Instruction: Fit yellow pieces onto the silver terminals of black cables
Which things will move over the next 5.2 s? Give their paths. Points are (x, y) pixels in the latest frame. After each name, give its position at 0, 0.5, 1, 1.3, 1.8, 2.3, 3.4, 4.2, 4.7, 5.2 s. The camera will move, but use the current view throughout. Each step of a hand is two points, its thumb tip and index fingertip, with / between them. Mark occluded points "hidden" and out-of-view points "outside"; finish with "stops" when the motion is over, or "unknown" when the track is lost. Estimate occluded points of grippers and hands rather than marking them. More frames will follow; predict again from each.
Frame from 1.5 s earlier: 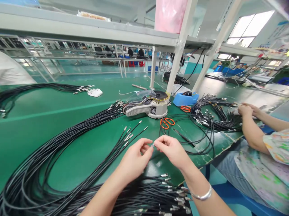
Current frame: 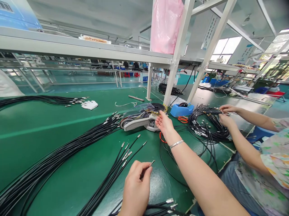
black cable with silver terminal: (151, 163) (150, 162) (155, 164) (157, 166) (158, 167) (158, 166) (157, 165) (159, 168) (158, 167) (177, 198)
small yellow tape piece: hidden (158, 114) (161, 168) (160, 169) (159, 169) (159, 167) (157, 166) (158, 170) (158, 169) (176, 199)
left hand: (150, 167)/(153, 169) (150, 166)/(152, 167) (154, 169)/(156, 166) (156, 172)/(158, 169) (155, 175)/(159, 176) (155, 176)/(162, 173) (154, 170)/(156, 172) (158, 171)/(158, 183) (158, 171)/(159, 183) (170, 188)/(168, 203)
right hand: (160, 111)/(159, 115) (160, 112)/(159, 113) (164, 169)/(162, 171) (160, 170)/(159, 174) (160, 170)/(159, 173) (159, 170)/(159, 173) (158, 169)/(158, 171) (160, 171)/(158, 174) (164, 173)/(162, 167) (161, 172)/(158, 165)

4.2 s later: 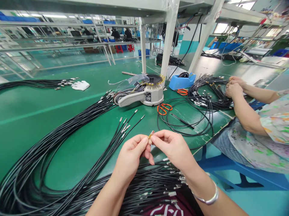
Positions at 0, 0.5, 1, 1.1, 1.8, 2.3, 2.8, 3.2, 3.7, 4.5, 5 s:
black cable with silver terminal: (151, 136) (150, 135) (167, 157) (153, 138) (154, 141) (160, 141) (163, 147) (158, 149) (164, 149) (167, 149) (172, 162)
small yellow tape piece: (150, 137) (150, 136) (166, 158) (153, 139) (154, 141) (160, 141) (162, 143) (163, 145) (167, 147) hidden hidden
left hand: (150, 138)/(150, 148) (149, 138)/(151, 148) (161, 150)/(159, 162) (156, 143)/(154, 151) (156, 144)/(156, 154) (158, 145)/(160, 146) (162, 146)/(163, 154) (154, 155)/(154, 159) (166, 150)/(163, 157) (166, 149)/(165, 160) (163, 156)/(165, 161)
right hand: (151, 137)/(150, 140) (156, 138)/(154, 135) (154, 138)/(151, 133) (160, 135)/(158, 128) (155, 143)/(154, 147) (167, 138)/(165, 139) (166, 147)/(166, 149) (167, 145)/(169, 148) (170, 148)/(172, 151) (170, 147)/(170, 150) (176, 162)/(179, 166)

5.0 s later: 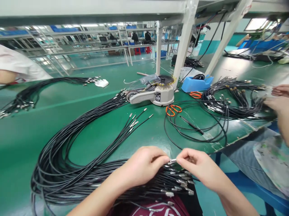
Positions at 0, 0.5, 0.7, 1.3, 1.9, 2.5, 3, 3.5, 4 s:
black cable with silver terminal: (172, 161) (206, 182) (206, 182) hidden hidden hidden hidden hidden hidden
black cable with silver terminal: (150, 116) (153, 116) (159, 121) (163, 125) (158, 128) (156, 125) (160, 128) stops
small yellow tape piece: hidden hidden hidden hidden hidden (165, 113) (161, 129) stops
left hand: (163, 153)/(165, 159) (154, 118)/(154, 120) (161, 123)/(162, 123) (163, 129)/(164, 129) (154, 130)/(159, 129) (153, 128)/(156, 125) (157, 133)/(160, 128) (155, 134)/(162, 134) (155, 134)/(161, 131)
right hand: (176, 161)/(178, 167) (193, 153)/(190, 157) (178, 129)/(173, 128) (165, 125)/(165, 129) (166, 81)/(164, 87) (166, 110)/(166, 113) (161, 130)/(161, 134) stops

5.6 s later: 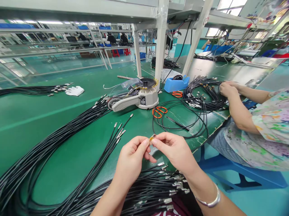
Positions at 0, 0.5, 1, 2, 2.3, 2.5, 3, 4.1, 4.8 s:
black cable with silver terminal: (152, 138) (155, 157) (161, 144) (167, 155) (171, 153) (173, 154) (172, 157) (202, 182) hidden
black cable with silver terminal: hidden hidden hidden hidden hidden hidden hidden (116, 141) (127, 144)
small yellow tape piece: (151, 139) (155, 158) (161, 145) (173, 153) (175, 153) (176, 155) hidden hidden hidden
left hand: (150, 140)/(150, 149) (156, 157)/(153, 168) (163, 147)/(164, 149) (168, 157)/(169, 164) (175, 156)/(174, 164) (177, 156)/(176, 164) (173, 159)/(173, 170) (115, 147)/(116, 149) (124, 149)/(126, 149)
right hand: (153, 141)/(152, 144) (158, 158)/(155, 157) (164, 144)/(165, 146) (176, 150)/(176, 154) (178, 150)/(179, 154) (178, 152)/(178, 157) (176, 157)/(177, 161) (188, 159)/(190, 166) (146, 86)/(144, 93)

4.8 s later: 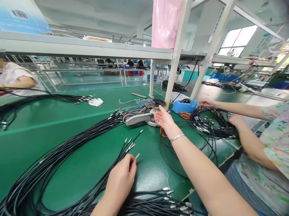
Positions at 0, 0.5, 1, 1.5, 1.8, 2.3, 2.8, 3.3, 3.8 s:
black cable with silver terminal: (136, 157) (133, 158) (139, 162) (140, 165) (140, 164) stops
small yellow tape piece: hidden (154, 114) (144, 159) (141, 169) (141, 168) (141, 166) stops
left hand: (133, 162)/(135, 163) (134, 159)/(135, 160) (138, 167)/(140, 163) (137, 173)/(140, 170) (135, 174)/(141, 173) (135, 174)/(141, 169) (136, 168)/(138, 167) (136, 168)/(139, 167) (136, 169)/(137, 171)
right hand: (159, 106)/(157, 112) (155, 113)/(154, 114) (144, 162)/(145, 167) (141, 172)/(142, 178) (140, 169)/(142, 176) (140, 169)/(141, 175) (140, 169)/(140, 172) stops

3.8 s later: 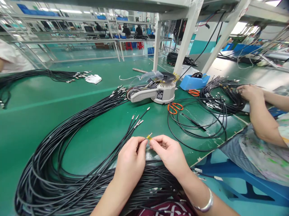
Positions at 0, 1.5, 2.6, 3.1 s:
black cable with silver terminal: (149, 136) (156, 145) (157, 151) (165, 149)
small yellow tape piece: (149, 138) (155, 146) (163, 147) (166, 148)
left hand: (146, 142)/(147, 144) (154, 149)/(154, 156) (152, 157)/(155, 160) (165, 153)/(167, 155)
right hand: (151, 141)/(150, 144) (162, 147)/(156, 143) (166, 146)/(166, 148) (170, 147)/(172, 151)

